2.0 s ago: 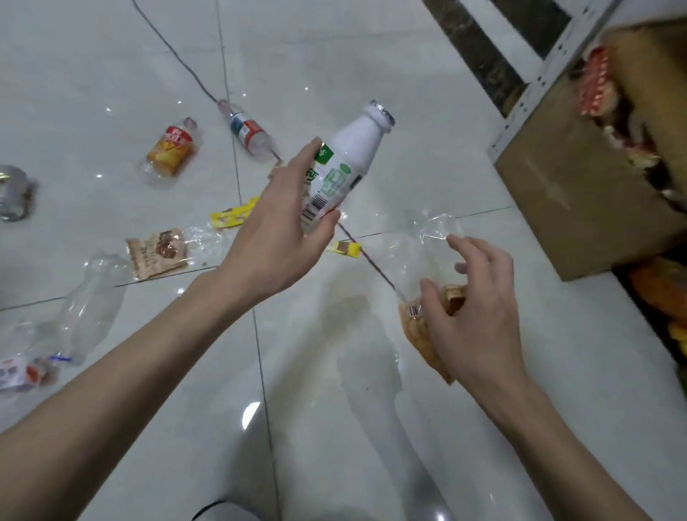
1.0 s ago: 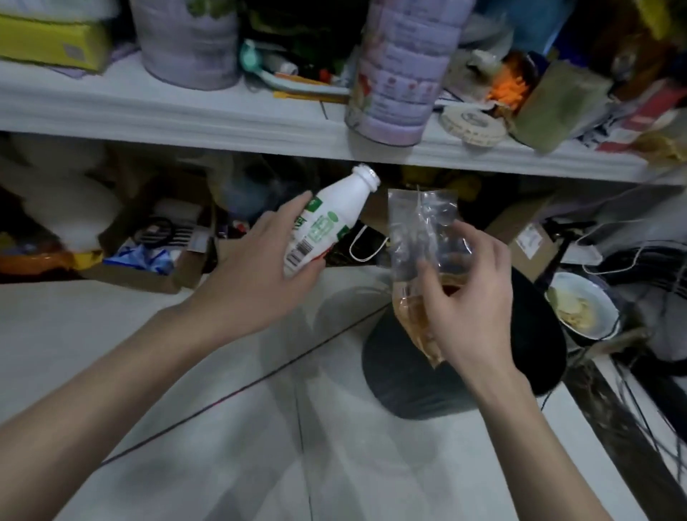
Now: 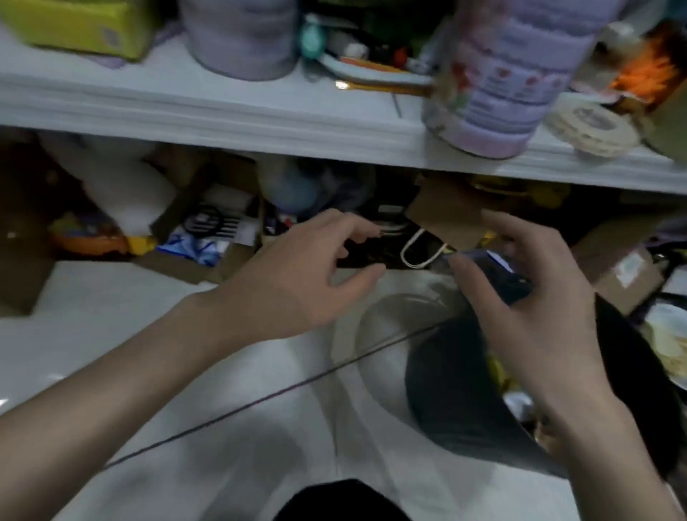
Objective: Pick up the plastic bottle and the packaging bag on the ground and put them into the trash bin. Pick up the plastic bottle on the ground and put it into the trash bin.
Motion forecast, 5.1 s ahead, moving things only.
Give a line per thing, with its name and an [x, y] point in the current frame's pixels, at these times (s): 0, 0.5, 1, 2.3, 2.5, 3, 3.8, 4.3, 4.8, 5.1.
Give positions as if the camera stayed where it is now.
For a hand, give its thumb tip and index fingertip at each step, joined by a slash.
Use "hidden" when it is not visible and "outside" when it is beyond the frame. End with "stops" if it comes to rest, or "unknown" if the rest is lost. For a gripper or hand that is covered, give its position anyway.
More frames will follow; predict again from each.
clear bottle with white and red label: hidden hidden hidden hidden hidden hidden hidden outside [439, 245] [545, 259]
clear bottle with blue neck ring: hidden hidden hidden hidden hidden hidden hidden outside [604, 341] [681, 380]
left hand: [384, 263]/[382, 233] outside unknown
right hand: [459, 258]/[481, 214] outside unknown

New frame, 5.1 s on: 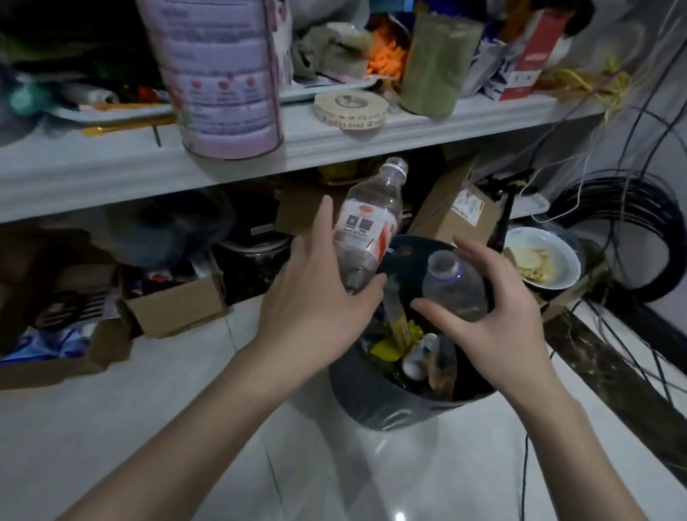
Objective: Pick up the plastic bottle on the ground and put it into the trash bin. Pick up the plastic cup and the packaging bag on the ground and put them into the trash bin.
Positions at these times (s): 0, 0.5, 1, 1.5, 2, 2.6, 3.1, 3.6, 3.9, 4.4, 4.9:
clear bottle with white and red label: [367, 228] [409, 332] stops
clear bottle with blue neck ring: [455, 288] [378, 288] hidden hidden hidden hidden hidden hidden hidden hidden hidden
left hand: [388, 273]/[328, 187] [351, 250]/[339, 229] outside unknown
right hand: [415, 304]/[451, 240] [404, 249]/[419, 207] [22, 320]/[25, 261] unknown

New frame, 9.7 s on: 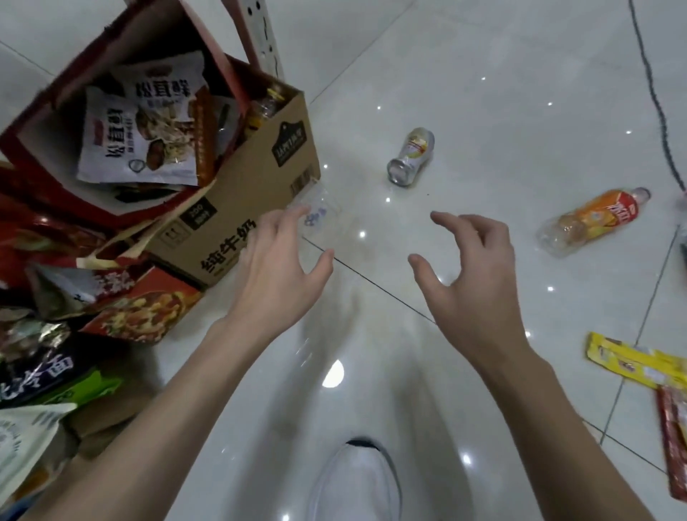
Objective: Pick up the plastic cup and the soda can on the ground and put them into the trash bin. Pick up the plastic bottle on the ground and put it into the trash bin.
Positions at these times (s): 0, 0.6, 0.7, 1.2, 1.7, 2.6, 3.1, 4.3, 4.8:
clear plastic cup with blue print and barcode: [315, 209] [315, 209] [326, 204] [328, 217] [384, 222] hidden hidden hidden hidden
silver and yellow soda can: [410, 157] [410, 157] [410, 157] [411, 160] [505, 167] hidden hidden hidden hidden
left hand: [329, 250]/[307, 206] [334, 224]/[324, 180] [326, 226]/[320, 183] [338, 235]/[326, 190] [399, 236]/[378, 174] unknown
right hand: [416, 258]/[433, 219] [391, 158]/[404, 132] [392, 151]/[406, 124] [390, 178]/[391, 165] [466, 190]/[473, 160] unknown

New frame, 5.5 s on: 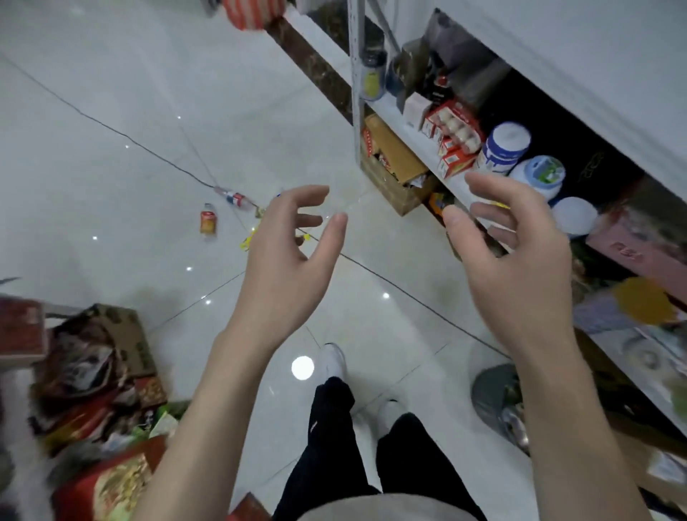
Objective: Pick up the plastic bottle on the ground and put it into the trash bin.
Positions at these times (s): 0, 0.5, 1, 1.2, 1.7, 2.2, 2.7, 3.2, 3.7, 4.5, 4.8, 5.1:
iced tea bottle with orange label: [208, 221] [208, 221] [208, 221] [208, 221] [208, 221] [208, 221] [208, 221] [208, 221] [210, 215] [76, 66] outside outside
water bottle with red and green label: [236, 199] [236, 199] [236, 199] [236, 199] [236, 199] [236, 199] [236, 199] [236, 199] [231, 198] [115, 43] outside outside
left hand: [339, 213]/[328, 191] [183, 414]/[170, 380] [4, 390]/[7, 366] outside [25, 169]/[32, 171] [53, 127]/[55, 132] [120, 166]/[116, 170] [195, 203]/[185, 202] [215, 217]/[199, 211] [88, 66]/[55, 50] outside outside
right hand: [453, 209]/[467, 174] [351, 380]/[355, 334] [77, 321]/[84, 278] [71, 285]/[77, 248] [100, 135]/[109, 103] [99, 99]/[108, 75] [141, 142]/[148, 126] [213, 191]/[218, 180] [230, 204]/[234, 190] [101, 55]/[122, 34] outside outside

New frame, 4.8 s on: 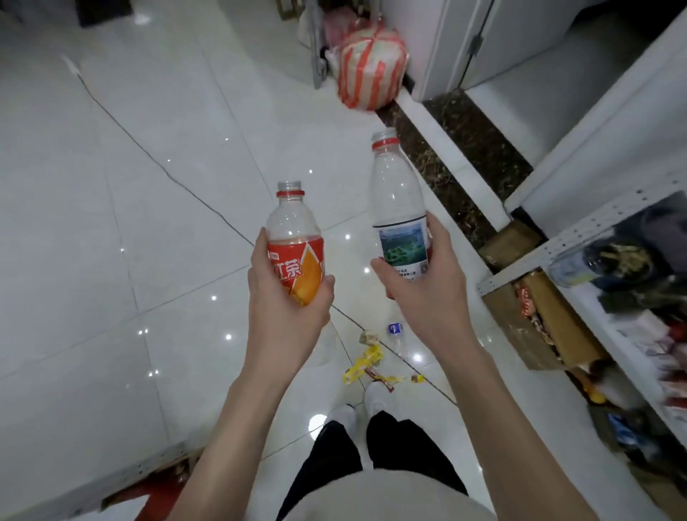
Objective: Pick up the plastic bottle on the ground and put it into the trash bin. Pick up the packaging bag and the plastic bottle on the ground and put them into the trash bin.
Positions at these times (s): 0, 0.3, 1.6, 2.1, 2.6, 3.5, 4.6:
iced tea bottle with orange label: [295, 261] [367, 294] outside outside outside outside outside
water bottle with red and green label: [400, 231] [554, 349] hidden hidden outside outside hidden
left hand: [330, 278]/[269, 226] [409, 335]/[357, 243] outside outside outside outside unknown
right hand: [372, 264]/[415, 212] [500, 364]/[587, 318] unknown

